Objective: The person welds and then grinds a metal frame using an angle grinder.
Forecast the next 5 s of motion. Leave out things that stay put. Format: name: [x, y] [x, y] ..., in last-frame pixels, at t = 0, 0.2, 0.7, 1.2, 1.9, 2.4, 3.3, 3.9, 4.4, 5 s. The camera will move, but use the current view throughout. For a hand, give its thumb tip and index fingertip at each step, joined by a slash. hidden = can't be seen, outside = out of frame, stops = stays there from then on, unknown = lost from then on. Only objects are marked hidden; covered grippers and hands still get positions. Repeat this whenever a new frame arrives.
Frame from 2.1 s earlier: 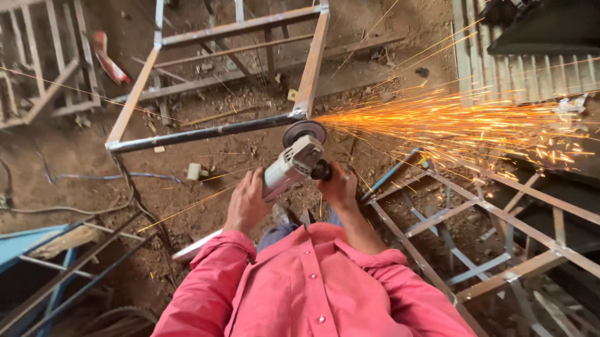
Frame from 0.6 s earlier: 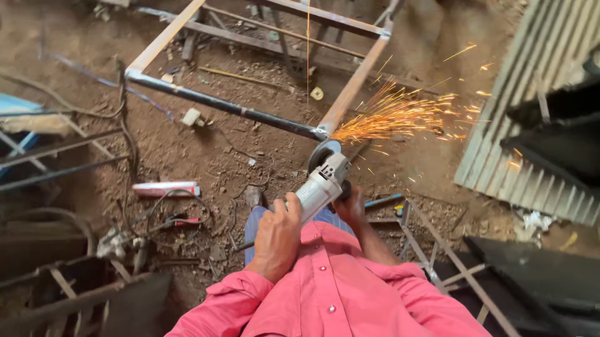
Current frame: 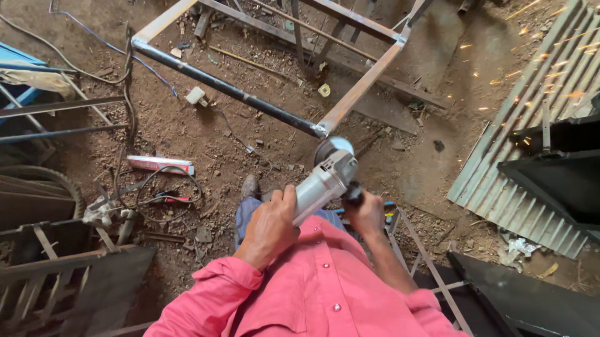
grey angle grinder: [324, 183] [323, 181] [310, 168] [315, 167] [318, 161] [207, 111] [196, 115] [185, 110] [185, 115] [203, 120]
left hand: [294, 223]/[290, 190] [294, 226]/[289, 187] [284, 216]/[274, 183] [285, 212]/[278, 183] [287, 211]/[280, 179] [182, 158]/[176, 131] [167, 154]/[168, 121] [172, 155]/[175, 121] [167, 155]/[170, 121] [161, 165]/[183, 125]
right hand: [341, 193]/[348, 192] [357, 200]/[364, 196] [349, 190]/[354, 185] [356, 192]/[361, 189] [358, 187]/[370, 184] [266, 125]/[275, 119] [233, 140]/[244, 137] [218, 134]/[225, 135] [219, 144]/[225, 142] [236, 160]/[242, 156]

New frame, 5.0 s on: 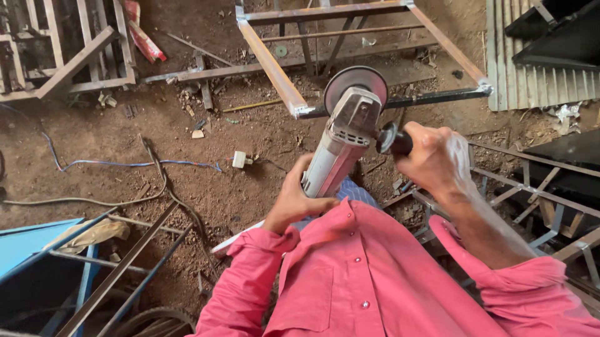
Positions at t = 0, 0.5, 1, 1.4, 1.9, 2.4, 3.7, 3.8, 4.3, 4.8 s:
grey angle grinder: [345, 138] [377, 118] [392, 122] [401, 130] [403, 141] [441, 167] outside outside [587, 213] [471, 161]
left hand: [335, 201]/[321, 158] [351, 194]/[329, 134] [343, 208]/[338, 144] [343, 215]/[352, 150] [385, 203]/[384, 170] [419, 219]/[421, 181] [527, 251]/[568, 224] [518, 245]/[558, 220] [485, 232]/[525, 206] [439, 199]/[436, 179]
right hand: [401, 150]/[407, 141] [442, 117]/[448, 111] [450, 126]/[457, 111] [465, 136]/[472, 136] [459, 152]/[465, 148] [496, 169]/[504, 169] outside outside [563, 206]/[583, 207] [463, 163]/[461, 157]

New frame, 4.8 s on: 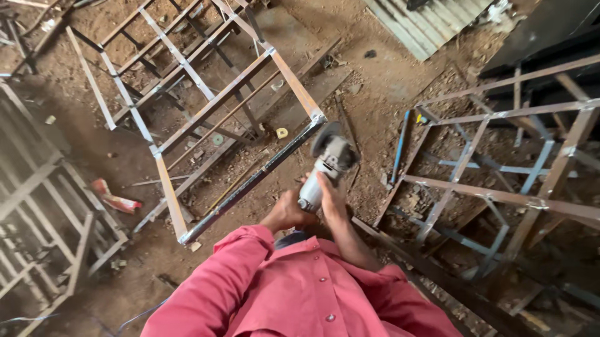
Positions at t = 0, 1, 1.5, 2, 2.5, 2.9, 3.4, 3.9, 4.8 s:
grey angle grinder: [326, 169] [325, 163] [321, 167] [315, 165] [329, 160] [340, 146] [300, 167] stops
left hand: [317, 218]/[314, 199] [320, 210]/[309, 189] [317, 216]/[294, 186] [312, 215]/[293, 182] [350, 201]/[323, 188] [376, 172]/[345, 166] [295, 213]/[283, 188] stops
right hand: [321, 176]/[322, 169] [320, 167]/[312, 168] [318, 173]/[308, 171] [314, 172]/[306, 169] [333, 166]/[322, 159] [337, 147]/[330, 150] [292, 175]/[292, 169] [295, 174]/[291, 173] [291, 177]/[285, 172]

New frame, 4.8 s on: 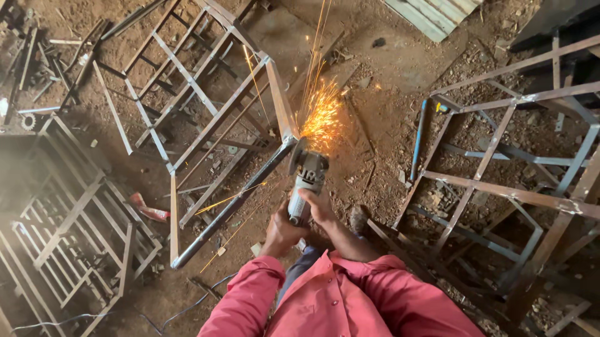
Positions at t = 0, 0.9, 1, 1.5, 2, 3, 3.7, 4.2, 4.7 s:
grey angle grinder: [307, 181] [326, 166] [326, 167] [325, 168] [319, 167] [310, 180] [311, 180] [300, 190] [298, 191]
left hand: [310, 228]/[296, 203] [354, 205]/[339, 196] [354, 204]/[342, 198] [356, 208]/[340, 195] [342, 205]/[329, 194] [321, 227]/[303, 212] [323, 221]/[302, 203] [307, 237]/[287, 215] [305, 235]/[286, 213]
right hand: [301, 192]/[296, 187] [321, 173]/[318, 168] [320, 170]/[319, 173] [321, 174]/[316, 173] [315, 171]/[310, 172] [307, 186]/[298, 189] [310, 182]/[299, 185] [297, 196]/[288, 194] [296, 197]/[286, 196]

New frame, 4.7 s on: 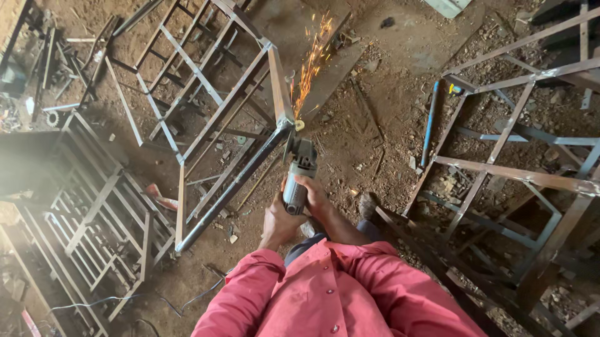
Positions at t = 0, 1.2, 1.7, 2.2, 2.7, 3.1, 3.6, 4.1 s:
grey angle grinder: [301, 172] [330, 162] [367, 135] [385, 76] [369, 62] [357, 75] [351, 73] [349, 75]
left hand: [306, 216]/[288, 194] [349, 210]/[346, 195] [398, 184]/[398, 168] [420, 96]/[423, 96] [391, 81]/[405, 83] [382, 109]/[393, 92] [384, 109]/[390, 96] [383, 108]/[387, 94]
right hand: [298, 178]/[288, 176] [317, 173]/[326, 162] [359, 146]/[364, 143] [377, 102]/[390, 86] [363, 84]/[390, 62] [349, 95]/[366, 70] [342, 95]/[366, 76] [340, 97]/[368, 72]

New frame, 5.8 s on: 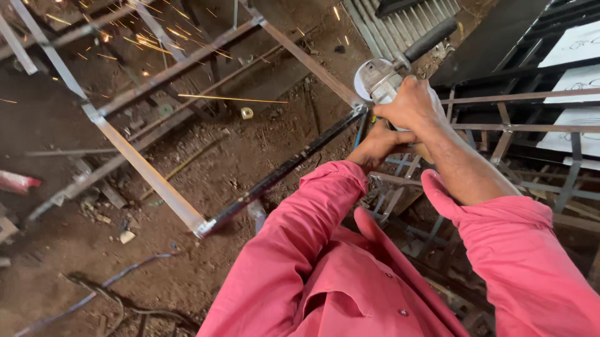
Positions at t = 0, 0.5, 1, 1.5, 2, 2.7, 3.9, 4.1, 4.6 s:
grey angle grinder: [390, 92] [401, 93] [402, 92] [313, 146] [183, 205] [187, 174] [190, 183] [194, 186] [241, 196]
left hand: [417, 134]/[413, 120] [437, 138]/[425, 123] [441, 131]/[432, 115] [378, 170]/[361, 158] [250, 206]/[249, 197] [237, 195]/[243, 186] [253, 216]/[258, 202] [264, 219]/[265, 205] [284, 239]/[285, 225]
right hand: [378, 111]/[404, 95] [392, 114]/[410, 102] [395, 113]/[412, 92] [319, 170]/[318, 143] [187, 232]/[208, 197] [181, 195]/[209, 164] [181, 215]/[203, 173] [187, 223]/[207, 181] [219, 239]/[235, 210]

